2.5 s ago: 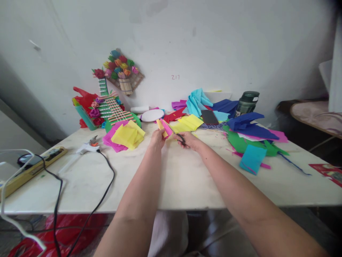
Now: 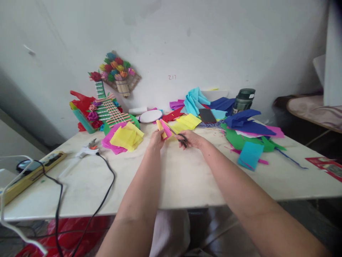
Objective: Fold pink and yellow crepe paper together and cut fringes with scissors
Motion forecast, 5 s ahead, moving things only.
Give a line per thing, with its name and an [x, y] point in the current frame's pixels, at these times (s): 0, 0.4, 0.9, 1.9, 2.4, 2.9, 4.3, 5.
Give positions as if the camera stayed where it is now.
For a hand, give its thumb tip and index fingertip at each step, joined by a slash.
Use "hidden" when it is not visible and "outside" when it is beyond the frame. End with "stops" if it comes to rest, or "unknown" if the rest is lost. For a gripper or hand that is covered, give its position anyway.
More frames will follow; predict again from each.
black-handled scissors: [180, 137] [180, 137] [180, 136] [178, 130] [179, 129] [179, 129] [183, 136] [182, 138]
right hand: [174, 137]/[178, 140] [174, 135]/[179, 139] [174, 134]/[178, 139] [172, 137]/[176, 131] unknown

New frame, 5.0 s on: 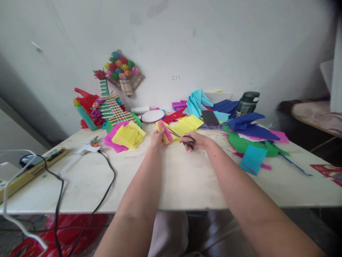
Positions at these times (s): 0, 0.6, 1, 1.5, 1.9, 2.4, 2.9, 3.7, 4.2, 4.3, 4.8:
right hand: [180, 140]/[182, 144] [174, 139]/[179, 141] [172, 141]/[178, 134] [173, 139]/[176, 140] [172, 137]/[177, 142] [171, 139]/[177, 142] [170, 138]/[176, 141] [169, 139]/[175, 142] [171, 137]/[175, 142] stops

